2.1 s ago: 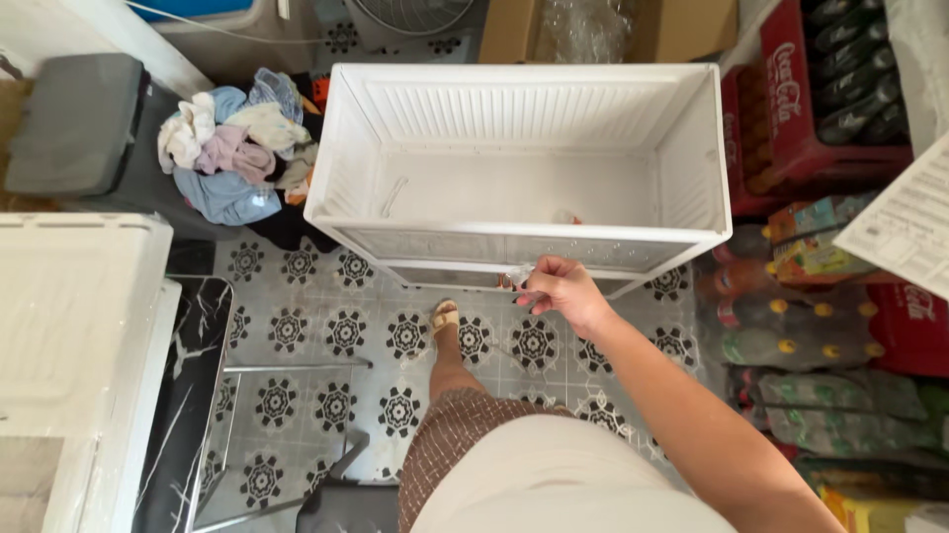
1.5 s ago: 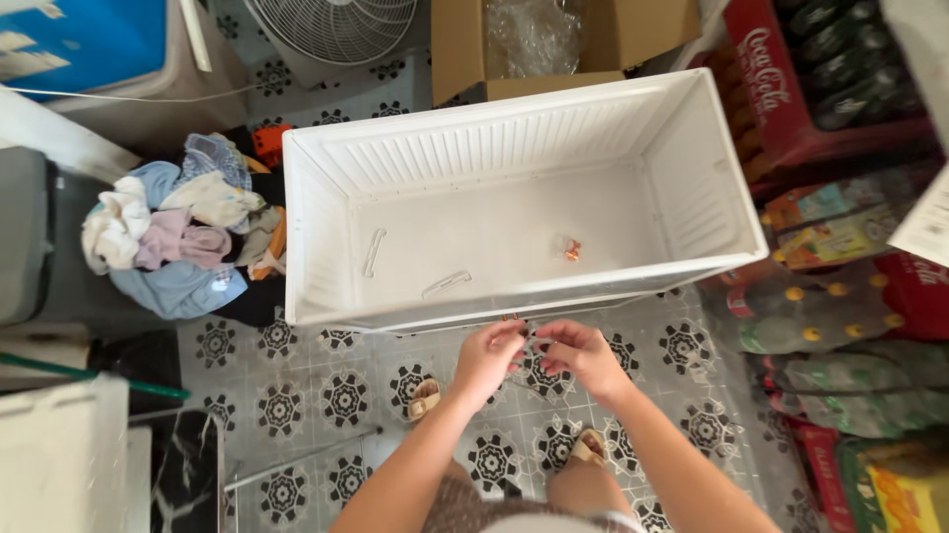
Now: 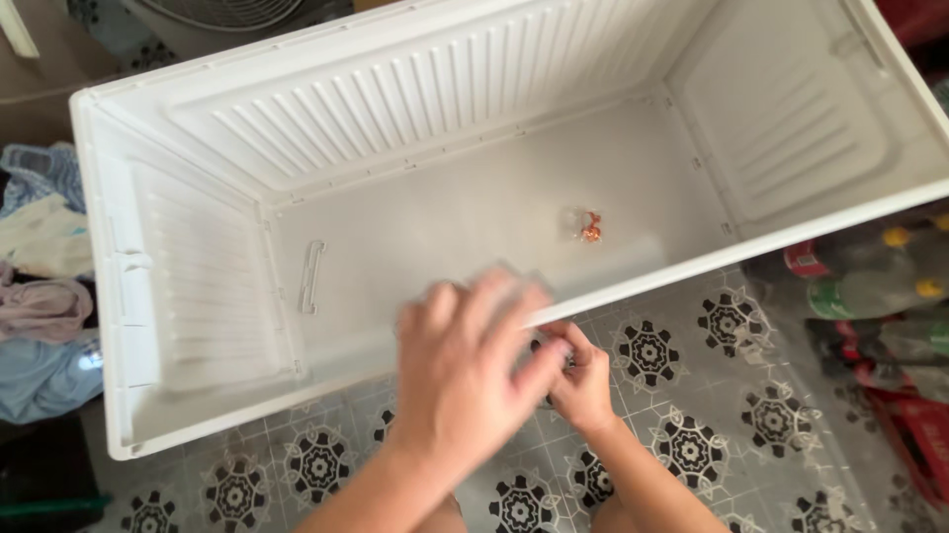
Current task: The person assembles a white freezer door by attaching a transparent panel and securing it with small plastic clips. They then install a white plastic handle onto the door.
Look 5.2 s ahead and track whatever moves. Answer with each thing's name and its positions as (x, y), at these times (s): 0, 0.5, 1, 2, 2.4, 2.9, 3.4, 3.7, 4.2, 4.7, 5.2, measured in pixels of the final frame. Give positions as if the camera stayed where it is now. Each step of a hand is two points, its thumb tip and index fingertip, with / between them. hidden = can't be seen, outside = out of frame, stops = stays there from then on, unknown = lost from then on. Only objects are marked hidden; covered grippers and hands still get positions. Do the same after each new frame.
small clear plastic bag of clips: (568, 360) (568, 368) (568, 376) (575, 442) (578, 469) (579, 438) (582, 447) (577, 448) (578, 434) (573, 434) (583, 414)
transparent patterned door panel: (722, 289) (722, 289) (690, 293) outside stops
left hand: (548, 348)/(525, 310) (513, 307)/(489, 311) (517, 368)/(535, 334) outside (576, 504)/(569, 446) (570, 452)/(568, 447) (587, 449)/(583, 442) (578, 447)/(573, 447) (583, 416)/(582, 426) (574, 411)/(581, 415) (558, 410)/(566, 395)
right hand: (540, 354)/(544, 329) (531, 356)/(537, 305) (568, 388)/(571, 349) (606, 459)/(581, 421) (610, 462)/(586, 444) (614, 442)/(594, 408) (613, 429)/(594, 408) (610, 436)/(590, 415) (615, 427)/(610, 411) (613, 426)/(609, 415) (625, 419)/(618, 407)

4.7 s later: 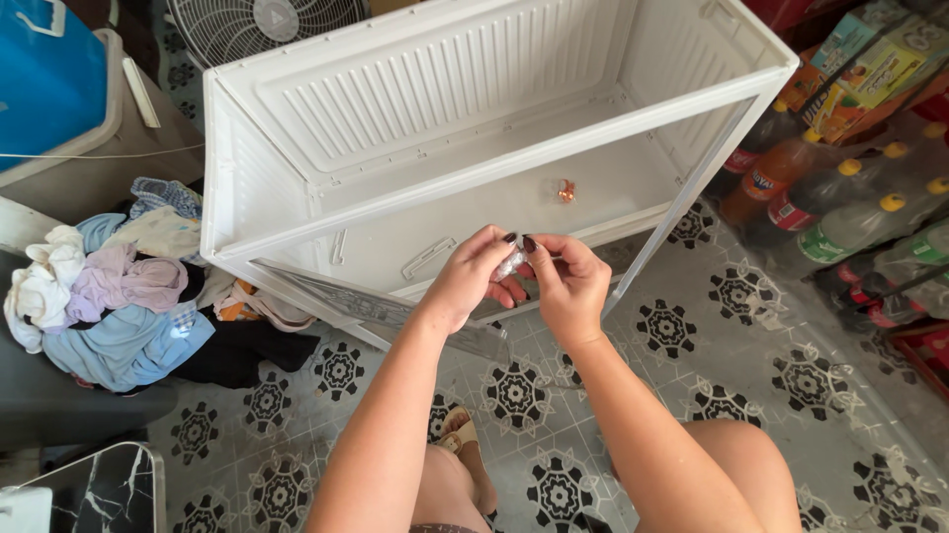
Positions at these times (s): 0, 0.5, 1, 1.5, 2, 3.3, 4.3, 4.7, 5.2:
small clear plastic bag of clips: (510, 262) (519, 253) (511, 243) (509, 246) (507, 251) (517, 261) (501, 246) (504, 246) (517, 249)
left hand: (510, 246)/(517, 253) (499, 249)/(506, 240) (495, 246)/(500, 230) (497, 247)/(498, 240) (503, 247)/(499, 239) (507, 254)/(509, 228) (491, 244)/(491, 226) (494, 245)/(497, 233) (521, 248)/(518, 238)
right hand: (534, 247)/(532, 242) (547, 251)/(543, 246) (532, 251)/(523, 239) (525, 252)/(516, 239) (525, 247)/(511, 242) (530, 244)/(518, 251) (515, 239)/(508, 231) (523, 232)/(511, 238) (535, 234)/(526, 245)

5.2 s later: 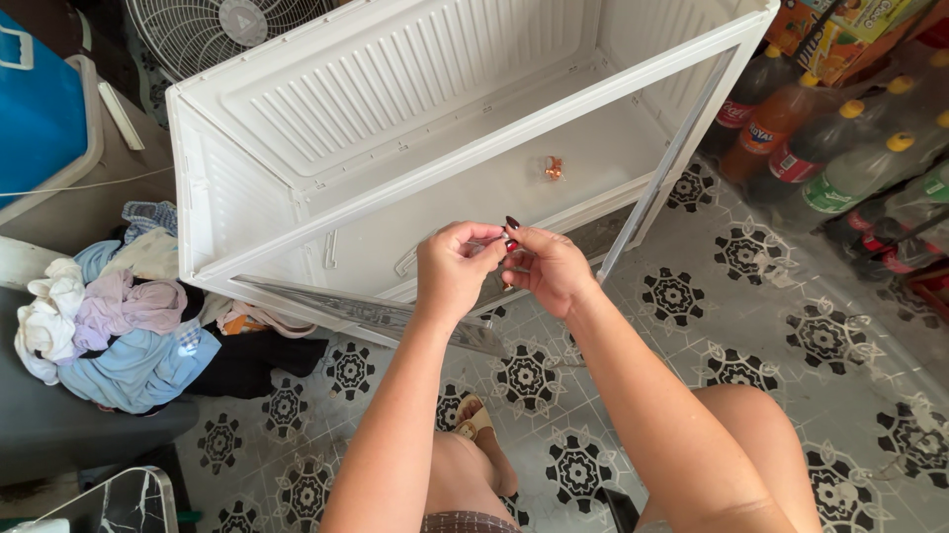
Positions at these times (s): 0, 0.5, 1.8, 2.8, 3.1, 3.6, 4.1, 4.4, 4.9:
small clear plastic bag of clips: (500, 244) (465, 251) hidden hidden hidden hidden (407, 138) (416, 139) (418, 148)
left hand: (502, 244)/(499, 234) (464, 238)/(466, 232) (459, 131)/(436, 167) (461, 156)/(447, 181) (464, 157)/(444, 185) (468, 155)/(444, 178) (393, 139)/(421, 112) (405, 149)/(425, 111) (411, 152)/(426, 114)
right hand: (517, 227)/(509, 240) (556, 220)/(550, 218) (470, 186)/(468, 180) (462, 188)/(467, 165) (459, 185)/(456, 179) (460, 181)/(458, 172) (471, 139)/(469, 127) (437, 137)/(425, 124) (433, 148)/(423, 135)

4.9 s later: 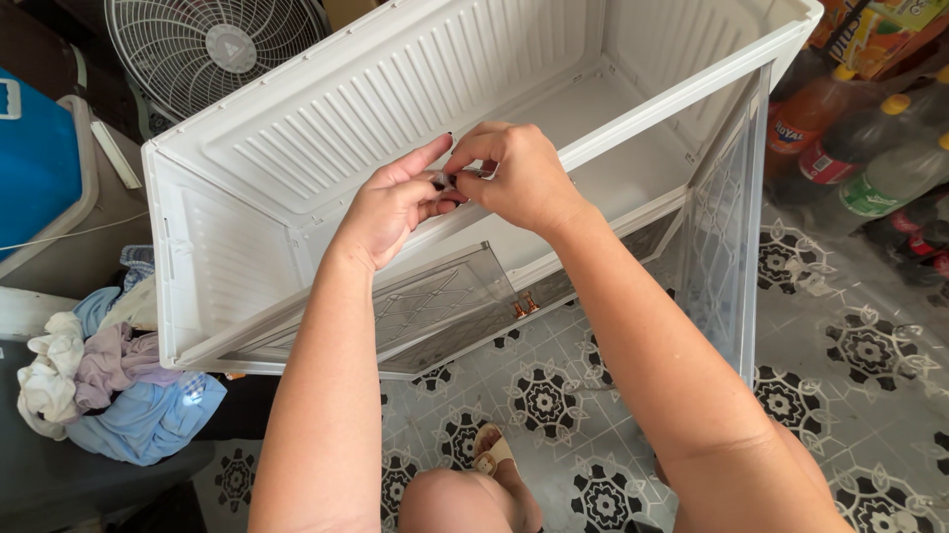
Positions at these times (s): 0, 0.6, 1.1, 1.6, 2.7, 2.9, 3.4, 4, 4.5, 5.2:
small clear plastic bag of clips: (445, 182) (443, 179) (445, 175) (446, 177) (446, 163) (446, 170) (449, 173) hidden hidden hidden
left hand: (436, 186)/(449, 140) (438, 187)/(440, 132) (434, 176)/(430, 143) (433, 179)/(439, 147) (439, 180)/(448, 144) (435, 178)/(450, 149) (438, 180)/(452, 158) (461, 200)/(473, 194) (476, 205)/(467, 212) (477, 208)/(470, 215)
right hand: (464, 184)/(452, 171) (464, 183)/(451, 168) (464, 178)/(455, 165) (462, 173)/(451, 162) (454, 154)/(467, 166) (457, 149)/(468, 158) (550, 194)/(530, 206) (499, 220)/(491, 221) (493, 232)/(486, 223) (478, 228)/(482, 221)

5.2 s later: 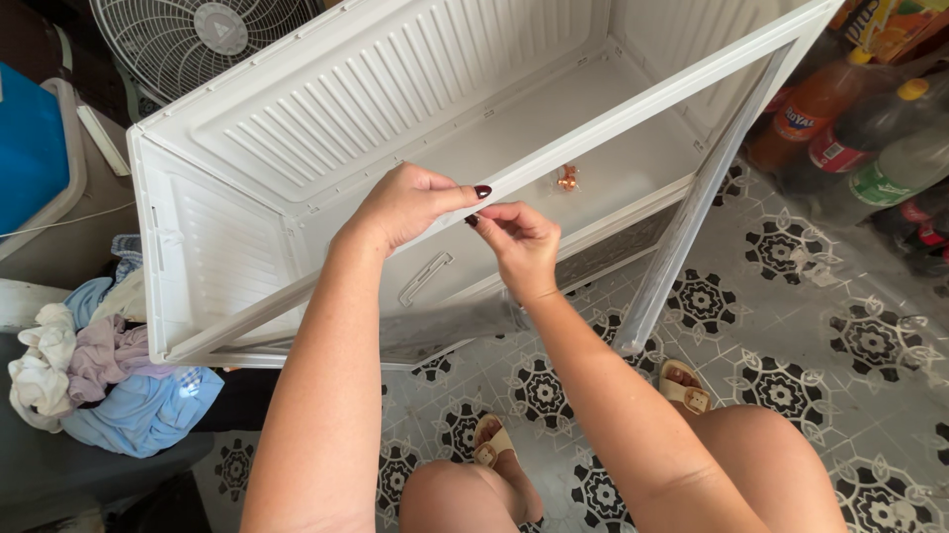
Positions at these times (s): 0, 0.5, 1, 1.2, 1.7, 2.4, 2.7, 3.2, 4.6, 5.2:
left hand: (475, 198)/(467, 205) (476, 195)/(473, 208) (475, 199)/(467, 211) (478, 200)/(462, 222) (477, 193)/(466, 208) (511, 278)/(529, 234) (519, 279)/(521, 231) (517, 272)/(527, 234) (513, 280)/(506, 255) (519, 285)/(519, 268)
right hand: (475, 218)/(480, 211) (474, 220)/(493, 217) (475, 212)/(478, 198) (478, 212)/(482, 200) (478, 212)/(475, 197) (577, 262)/(567, 247) (560, 267)/(543, 244) (550, 258)/(524, 245) (549, 271)/(528, 261) (542, 274)/(522, 274)

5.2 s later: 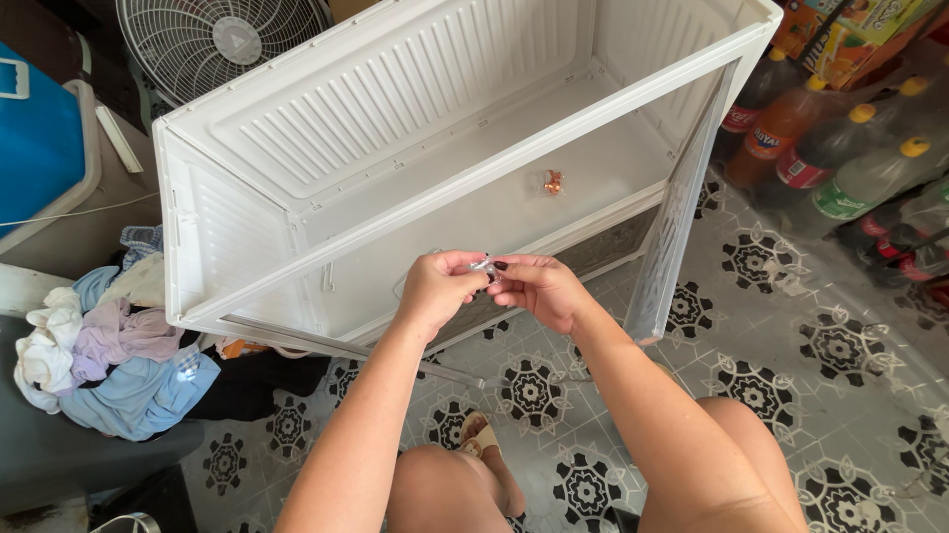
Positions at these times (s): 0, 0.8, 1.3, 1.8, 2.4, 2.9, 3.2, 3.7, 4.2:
small clear plastic bag of clips: (485, 268) (494, 293) hidden hidden hidden hidden hidden hidden hidden
transparent patterned door panel: (347, 349) (347, 349) (354, 371) (288, 382) stops
left hand: (485, 273)/(487, 259) (495, 300)/(480, 304) (469, 384)/(457, 374) (466, 275)/(474, 261) (476, 288)/(482, 273) stops
right hand: (506, 265)/(490, 264) (510, 292)/(499, 291) (576, 291)/(570, 285) (512, 285)/(515, 280) (490, 286)/(487, 279) (490, 285)/(497, 278) (488, 286)/(494, 271) stops

